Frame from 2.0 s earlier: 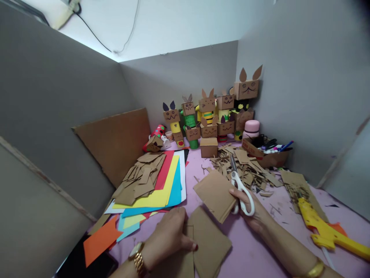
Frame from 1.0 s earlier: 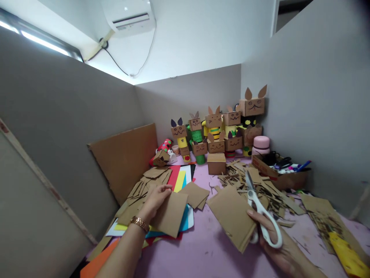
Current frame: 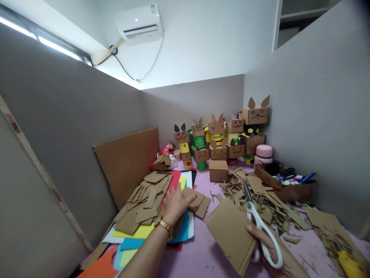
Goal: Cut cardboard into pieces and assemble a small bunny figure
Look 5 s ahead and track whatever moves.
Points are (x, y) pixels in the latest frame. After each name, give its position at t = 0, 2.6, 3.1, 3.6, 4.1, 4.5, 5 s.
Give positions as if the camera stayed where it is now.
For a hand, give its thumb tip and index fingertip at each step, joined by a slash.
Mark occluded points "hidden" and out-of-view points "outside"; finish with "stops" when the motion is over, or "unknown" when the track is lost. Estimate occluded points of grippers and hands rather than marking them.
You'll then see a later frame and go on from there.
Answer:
white-handled scissors: (254, 214) hidden hidden (240, 230) (240, 227) stops
cardboard square with marked edges: (231, 233) hidden hidden (221, 253) (221, 253) (222, 248) (222, 253)
long cardboard rectangle: hidden (118, 225) (138, 197) (151, 187) (184, 210) (176, 214) (174, 212)
left hand: (195, 195)/(183, 183) (142, 230)/(132, 211) (119, 221)/(124, 222) (128, 217)/(132, 209) (177, 235)/(171, 217) (175, 213)/(176, 206) (170, 206)/(172, 204)

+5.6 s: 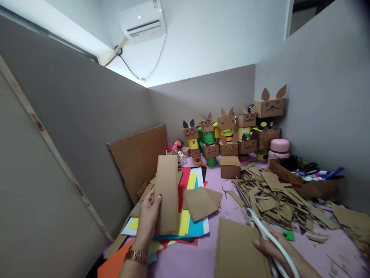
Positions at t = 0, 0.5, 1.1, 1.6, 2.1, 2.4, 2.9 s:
white-handled scissors: (257, 222) (259, 222) (260, 222) (260, 224) (254, 228) (248, 233) (249, 233)
cardboard square with marked edges: (240, 249) (239, 247) (239, 245) (228, 224) (201, 203) (201, 204) (207, 208)
long cardboard rectangle: (167, 195) (157, 203) stops
left hand: (159, 195)/(158, 188) (171, 215)/(170, 199) (198, 211)/(198, 200) (223, 225)/(215, 213) (209, 212)/(201, 206) (209, 212)/(201, 207) (216, 218)/(207, 211)

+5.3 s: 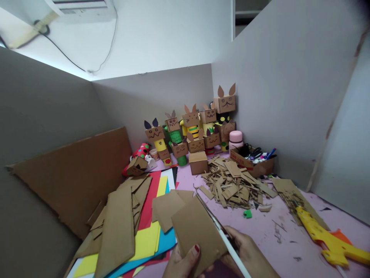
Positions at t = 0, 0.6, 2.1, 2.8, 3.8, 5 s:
white-handled scissors: (223, 235) (230, 214) (230, 209) (218, 229) (218, 235) (219, 235)
cardboard square with marked edges: (198, 233) (193, 230) (192, 230) (176, 220) (178, 223) (191, 237)
left hand: (200, 242)/(196, 235) (192, 236)/(185, 223) (199, 244)/(197, 230) (184, 229)/(183, 229) (181, 229)/(177, 215) (192, 246)/(193, 221)
right hand: (215, 260)/(210, 239) (221, 222)/(221, 221) (223, 227)/(219, 210) (225, 257)/(214, 233) (221, 263)/(217, 247) (220, 266)/(213, 247)

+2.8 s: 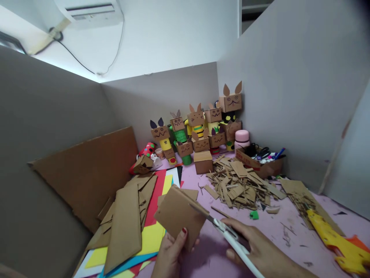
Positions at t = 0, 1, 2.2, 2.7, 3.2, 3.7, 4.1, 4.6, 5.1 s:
white-handled scissors: (223, 229) (225, 233) (224, 234) (224, 233) (235, 214) (233, 211) (238, 209) (231, 210) (223, 251)
cardboard square with marked edges: (181, 217) (183, 220) (196, 234) (203, 239) (216, 251) (215, 251) (215, 245) (199, 222) (202, 228)
strip of clear tape: hidden hidden hidden hidden hidden (227, 271) (220, 262) (199, 236) (202, 239)
left hand: (189, 227)/(188, 227) (186, 226)/(182, 212) (198, 243)/(198, 220) (203, 247)/(206, 226) (210, 255)/(215, 243) (201, 258)/(209, 248) (202, 254)/(208, 256) (185, 227)/(177, 214) (182, 226)/(177, 215)
right hand: (230, 256)/(219, 231) (227, 262)/(222, 246) (225, 264)/(218, 246) (220, 261)/(219, 250) (227, 232)/(226, 220) (232, 228)/(226, 219) (232, 229)/(229, 213) (228, 227)/(227, 217) (230, 240)/(229, 250)

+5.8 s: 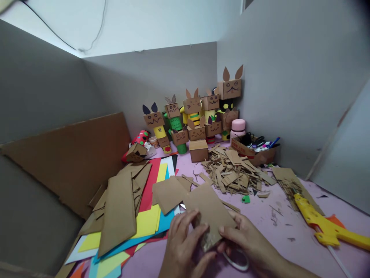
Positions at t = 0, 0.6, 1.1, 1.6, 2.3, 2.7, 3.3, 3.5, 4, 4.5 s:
cardboard square with marked edges: (208, 214) (207, 212) (218, 219) (220, 224) (221, 227) (221, 227) (214, 219) (209, 217) (208, 218) (215, 220)
strip of clear tape: (208, 241) hidden hidden hidden hidden hidden (201, 233) (200, 232) (197, 230) (197, 228)
left hand: (207, 249)/(206, 227) (191, 238)/(196, 229) (193, 226)/(196, 235) (195, 232)/(196, 243) (201, 236)/(207, 234) (197, 234)/(207, 238) (192, 245)/(201, 239) (194, 240)/(202, 242) (193, 223)/(196, 242) (193, 226)/(198, 234)
right hand: (215, 225)/(214, 222) (220, 220)/(224, 202) (226, 204)/(224, 203) (225, 205)/(220, 203) (233, 212)/(232, 213) (235, 212)/(235, 213) (226, 223)/(215, 233) (216, 230)/(214, 237) (218, 230)/(210, 235) (217, 229)/(211, 225)

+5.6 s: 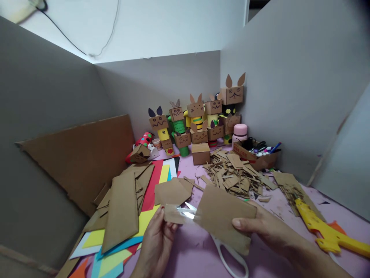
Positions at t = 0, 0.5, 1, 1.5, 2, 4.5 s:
cardboard square with marked edges: (225, 218) (239, 215) (255, 191) (218, 260) (232, 255) (232, 255)
strip of clear tape: (182, 214) (185, 212) (176, 214) (169, 204) (218, 219) (213, 220)
left hand: (166, 210)/(167, 210) (167, 205)/(171, 215) (162, 200)/(161, 203) (159, 198)/(155, 197) (212, 217)/(216, 219) (202, 211)/(202, 206)
right hand: (235, 223)/(225, 214) (251, 219)/(236, 204) (264, 193)/(253, 175) outside/(225, 267) (225, 228)/(217, 228) (223, 219)/(216, 219)

